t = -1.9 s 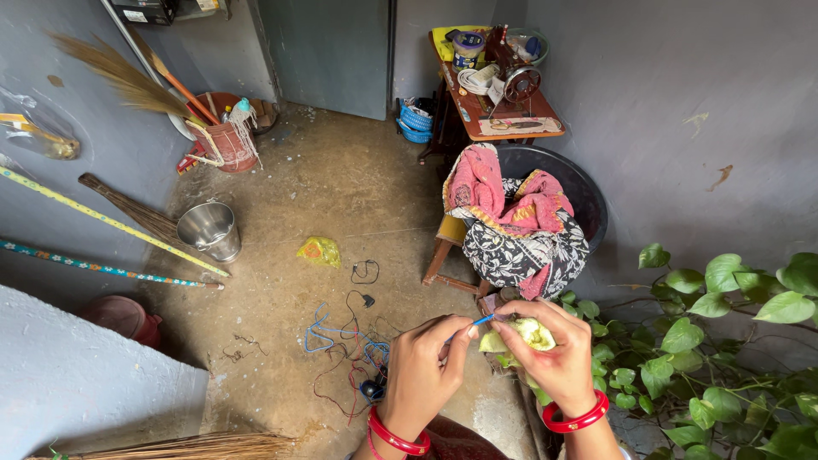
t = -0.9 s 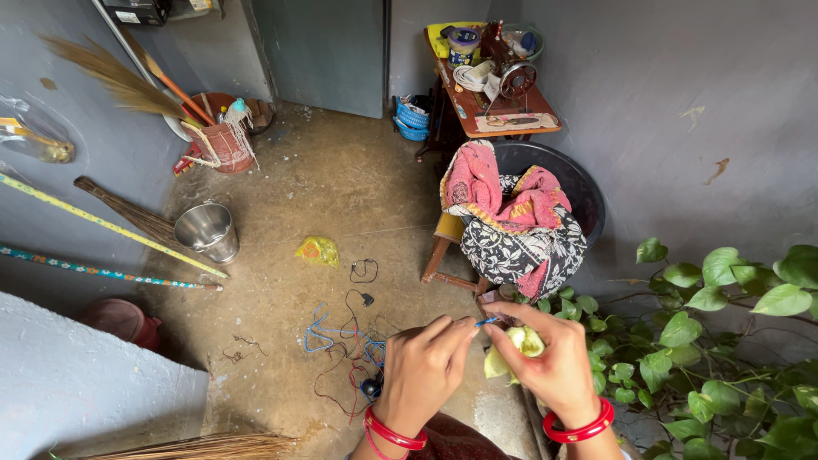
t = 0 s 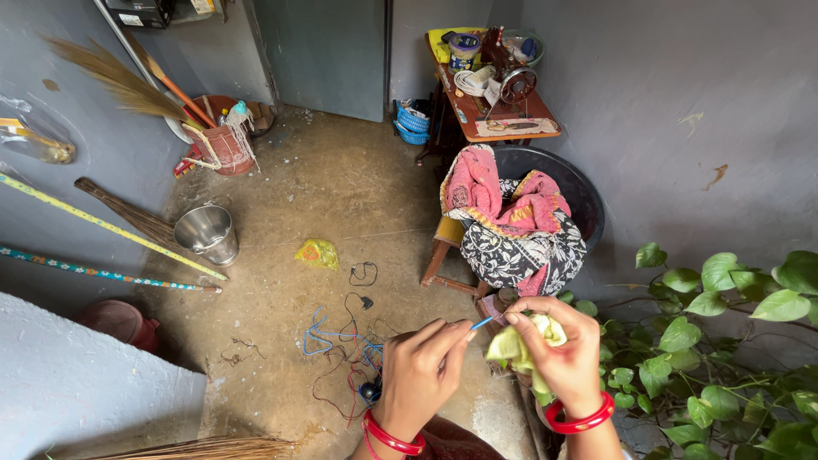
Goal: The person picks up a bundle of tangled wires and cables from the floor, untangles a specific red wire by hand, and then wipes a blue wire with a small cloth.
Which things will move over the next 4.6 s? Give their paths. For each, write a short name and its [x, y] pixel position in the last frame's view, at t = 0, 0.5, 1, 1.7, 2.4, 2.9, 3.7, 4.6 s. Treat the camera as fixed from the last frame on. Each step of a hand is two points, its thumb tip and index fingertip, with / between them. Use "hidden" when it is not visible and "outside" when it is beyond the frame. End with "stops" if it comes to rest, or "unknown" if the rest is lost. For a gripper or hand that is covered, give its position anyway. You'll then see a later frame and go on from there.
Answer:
blue wire: [479, 325] [486, 330] [488, 332] [491, 340] [485, 334] [479, 336] [434, 341] [433, 340]
small pale yellow cloth: [525, 344] [514, 361] [515, 362] [512, 355] [510, 357] [528, 323] [509, 342] [503, 342]
left hand: [464, 335]/[467, 325] [474, 338]/[479, 347] [478, 336]/[484, 353] [478, 341]/[478, 362] [479, 332]/[486, 336] [471, 337]/[477, 354] [462, 330]/[464, 334] [462, 328]/[464, 338]
right hand: [514, 318]/[513, 309] [506, 330]/[495, 319] [513, 323]/[499, 320] [511, 327]/[507, 328] [503, 325]/[491, 310] [496, 339]/[499, 318] [488, 339]/[489, 313] [483, 339]/[484, 319]

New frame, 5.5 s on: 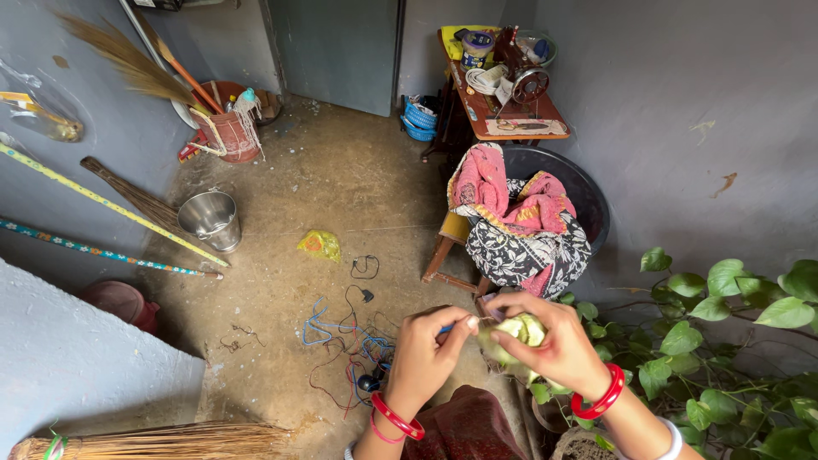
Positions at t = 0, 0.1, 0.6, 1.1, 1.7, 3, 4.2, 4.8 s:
blue wire: [446, 328] [441, 328] [444, 332] [440, 329] [469, 334] [485, 333] [483, 337] [477, 328]
small pale yellow cloth: [519, 337] [523, 335] [516, 333] [508, 339] [511, 306] [505, 346] [516, 366] [514, 347]
left hand: [469, 321]/[471, 325] [468, 318]/[468, 331] [475, 324]/[477, 338] [468, 319]/[470, 326] [470, 330]/[465, 354] [477, 335]/[478, 332] [474, 335]/[478, 330] [475, 323]/[470, 345]
right hand: [500, 337]/[494, 308] [502, 330]/[502, 304] [497, 332]/[503, 324] [492, 333]/[491, 311] [489, 340]/[487, 319] [509, 335]/[495, 323] [494, 338]/[493, 337] [503, 338]/[491, 320]

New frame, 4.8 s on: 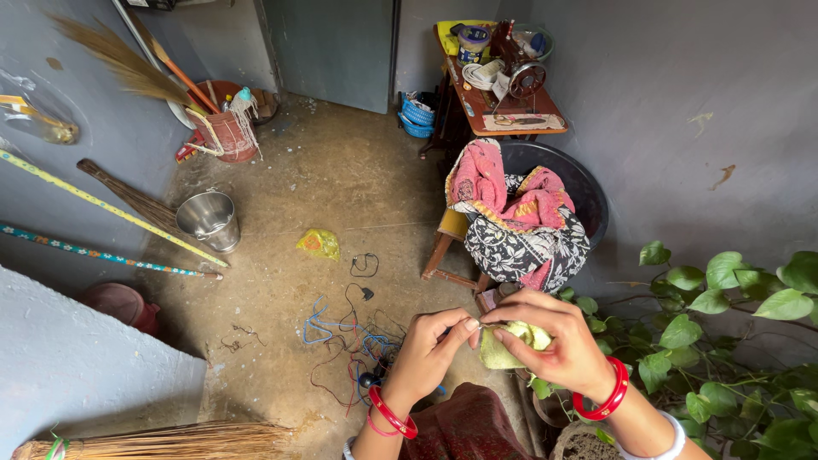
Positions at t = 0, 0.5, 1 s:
blue wire: [476, 326] [447, 332] [482, 329]
small pale yellow cloth: [513, 344] [520, 338] [528, 333]
left hand: [474, 321]/[469, 343] [475, 320]/[472, 337] [479, 330]/[482, 316]
right hand: [502, 335]/[490, 317] [499, 334]/[492, 319] [526, 318]/[529, 304]

